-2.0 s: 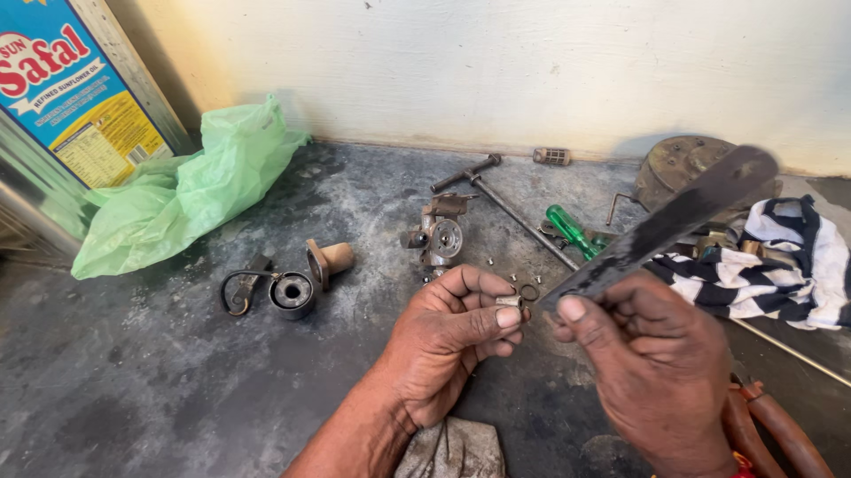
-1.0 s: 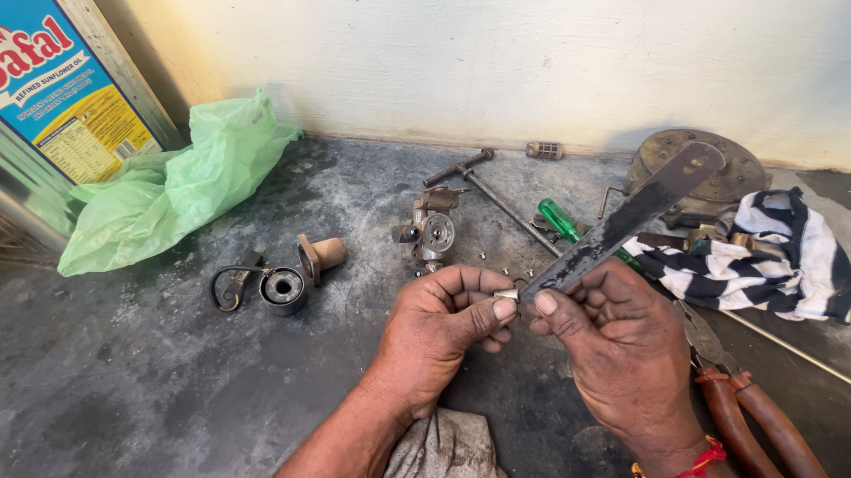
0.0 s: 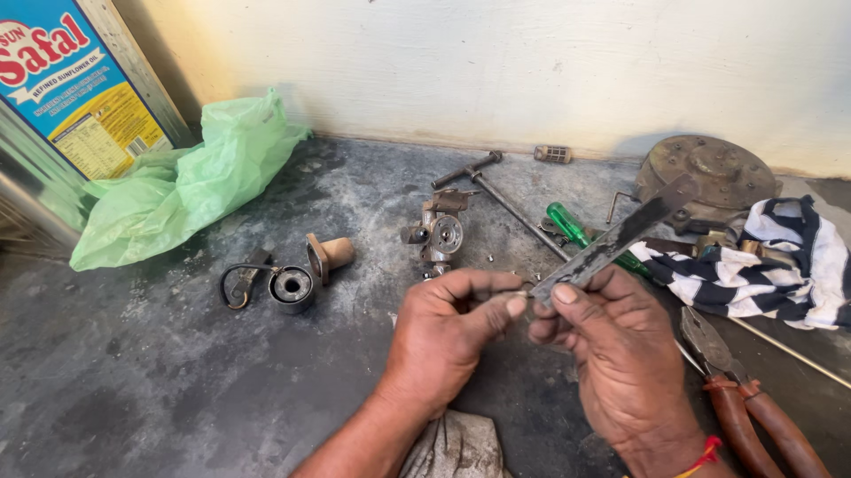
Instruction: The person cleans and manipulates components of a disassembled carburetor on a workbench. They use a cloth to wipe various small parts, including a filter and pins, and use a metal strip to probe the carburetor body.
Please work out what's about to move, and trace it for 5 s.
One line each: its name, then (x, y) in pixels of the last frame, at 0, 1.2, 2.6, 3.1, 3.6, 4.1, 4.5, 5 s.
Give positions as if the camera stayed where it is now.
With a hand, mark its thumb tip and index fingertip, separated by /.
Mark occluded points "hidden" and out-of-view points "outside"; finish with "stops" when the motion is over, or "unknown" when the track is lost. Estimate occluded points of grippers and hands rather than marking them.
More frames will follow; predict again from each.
flat metal strip: (617, 238) (633, 237) (647, 238) (648, 234) (650, 234) (645, 231) (644, 235) (635, 236)
left hand: (523, 304)/(521, 286) (528, 303)/(533, 305) (521, 311)/(525, 287) (525, 317)/(533, 286) (528, 319)/(525, 295) (531, 324)/(523, 301) stops
right hand: (563, 289)/(558, 288) (557, 294)/(557, 277) (566, 297)/(563, 279) (561, 298)/(561, 280) (561, 299)/(560, 283) (557, 304)/(560, 294) (553, 304)/(558, 296) (548, 306)/(549, 301)

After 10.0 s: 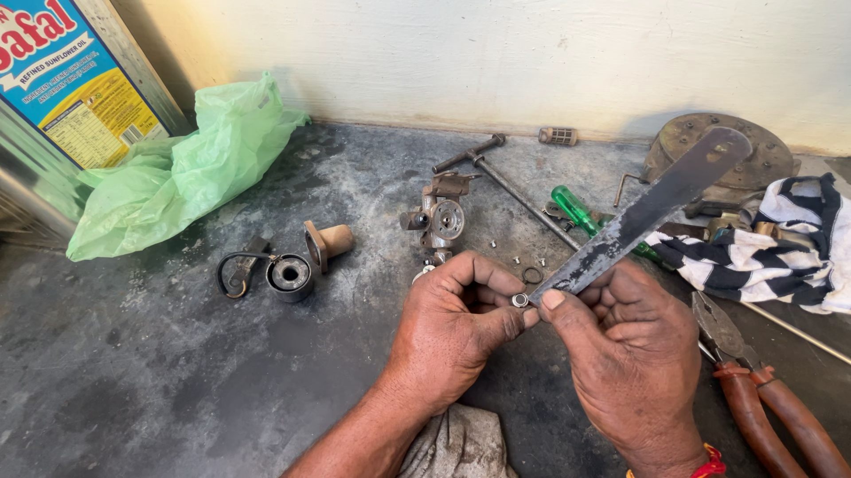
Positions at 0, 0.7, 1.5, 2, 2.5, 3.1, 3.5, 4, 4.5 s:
flat metal strip: (640, 218) (636, 216) (633, 214) (612, 219) (530, 265) (527, 279) stops
small cylindrical metal pin: (520, 300) (521, 303) (519, 301) (515, 294) (510, 294) (514, 271) (502, 256) hidden hidden
grey cloth rag: (459, 443) (459, 443) (459, 443) (459, 443) (459, 443) (459, 443) (452, 458) (451, 461) (486, 440)
left hand: (535, 316)/(516, 298) (534, 321)/(516, 303) (534, 320)/(517, 301) (530, 313)/(512, 289) (528, 308)/(511, 287) (522, 289)/(511, 263) (497, 261)/(508, 241) (463, 244)/(486, 253) (458, 243)/(482, 276)
right hand: (551, 295)/(555, 292) (550, 297)/(552, 294) (547, 295)/(551, 295) (568, 288)/(563, 284) (552, 306)/(567, 293) (473, 451)/(489, 436) (468, 440)/(478, 417) (467, 460)/(471, 428) (514, 394)/(503, 361)

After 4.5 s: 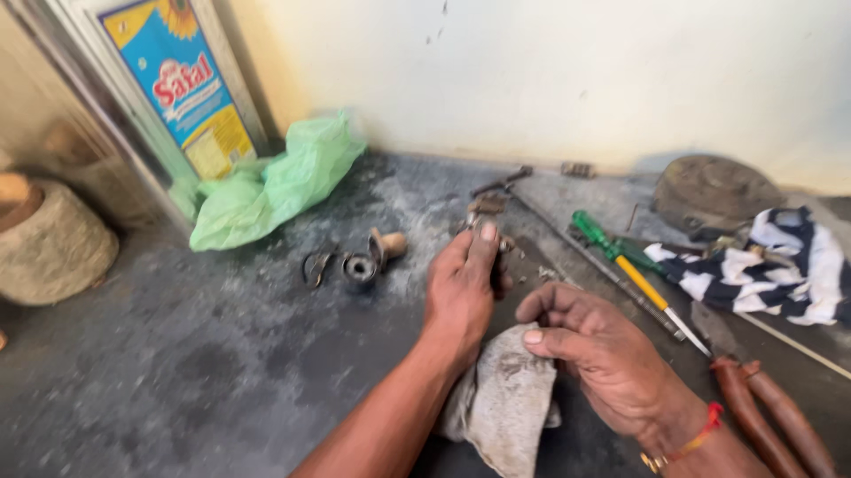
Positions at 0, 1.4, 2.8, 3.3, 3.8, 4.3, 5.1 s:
small cylindrical metal pin: hidden hidden (512, 292) (516, 296) (516, 296) (515, 297) (543, 279)
grey cloth rag: (505, 396) (516, 344) (530, 334) (512, 346) (534, 345) (506, 357) (525, 348)
left hand: (490, 229)/(506, 257) (499, 296)/(503, 286) (497, 290)/(496, 277) (505, 298)/(502, 293) (538, 331)/(535, 321) (501, 289)/(495, 275) (533, 320)/(499, 327)
right hand: (530, 340)/(522, 319) (529, 296)/(527, 295) (557, 292)/(548, 281) (527, 299)/(524, 291) (546, 289)/(542, 289) (512, 308)/(516, 283) (549, 281)/(548, 265)

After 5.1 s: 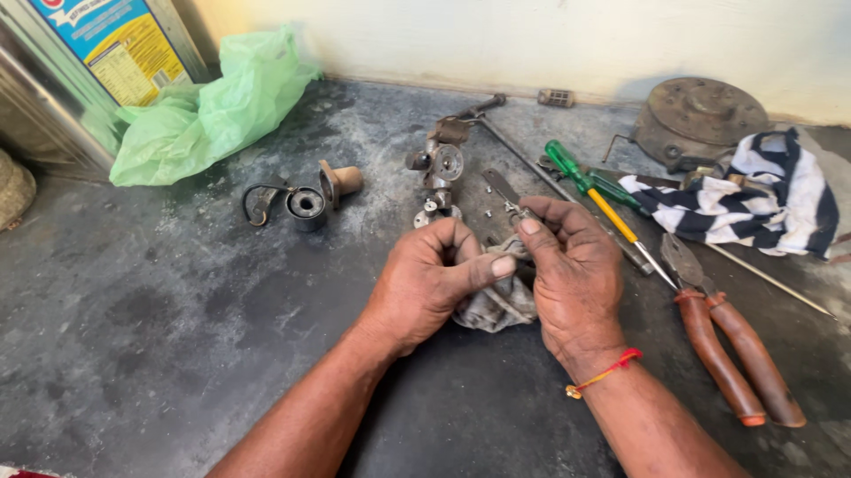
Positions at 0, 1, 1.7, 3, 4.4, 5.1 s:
grey cloth rag: (497, 295) (496, 292) (488, 298) (471, 284) (477, 294) (483, 300)
left hand: (503, 263)/(467, 272) (496, 254)/(488, 261) (489, 260)/(473, 260) (461, 217)/(469, 237) (488, 234)/(495, 211) (495, 246)/(498, 224)
right hand: (523, 222)/(523, 206) (516, 221)/(521, 198) (512, 227)/(518, 204) (499, 247)/(488, 235) (512, 232)/(488, 225) (510, 239)/(487, 233)

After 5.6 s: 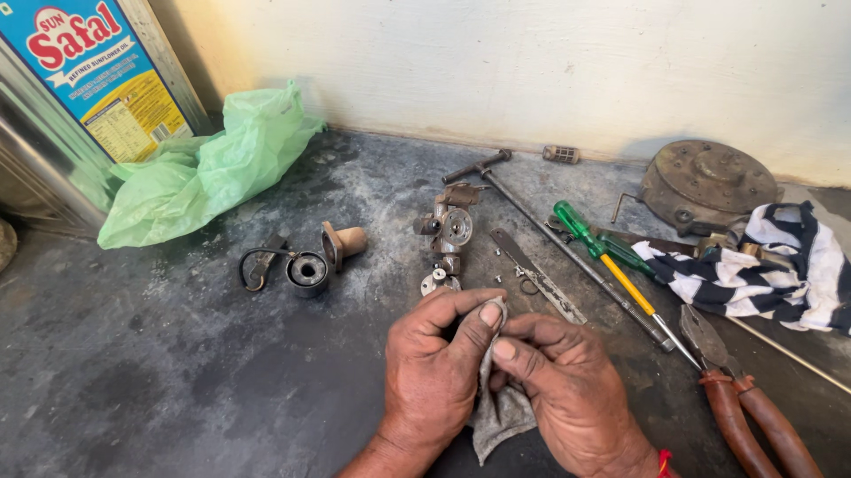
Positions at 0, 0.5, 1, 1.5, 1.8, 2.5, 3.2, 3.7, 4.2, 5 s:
grey cloth rag: (496, 392) (488, 382) (477, 391) (345, 323) (424, 369) (425, 353) (426, 353) (440, 342) (429, 370) (445, 359)
small cylindrical mesh filter: (561, 154) (561, 154) (561, 154) (561, 154) (561, 154) (548, 156) (549, 153) (520, 280) (521, 288) (492, 341)
left hand: (497, 309)/(502, 300) (464, 296)/(488, 289) (467, 301)/(474, 300) (280, 253)/(290, 245) (402, 282)/(410, 284) (410, 280)/(417, 283) (411, 281)/(419, 283) (394, 239)/(436, 225) (410, 298)/(408, 301) (438, 331)/(450, 328)
right hand: (508, 349)/(495, 340) (530, 331)/(507, 314) (532, 340)/(505, 320) (526, 323)/(532, 282) (536, 325)/(536, 278) (566, 174)/(559, 153) (557, 165)/(570, 140) (532, 299)/(547, 250) (547, 310)/(530, 277) (521, 326)/(484, 327)

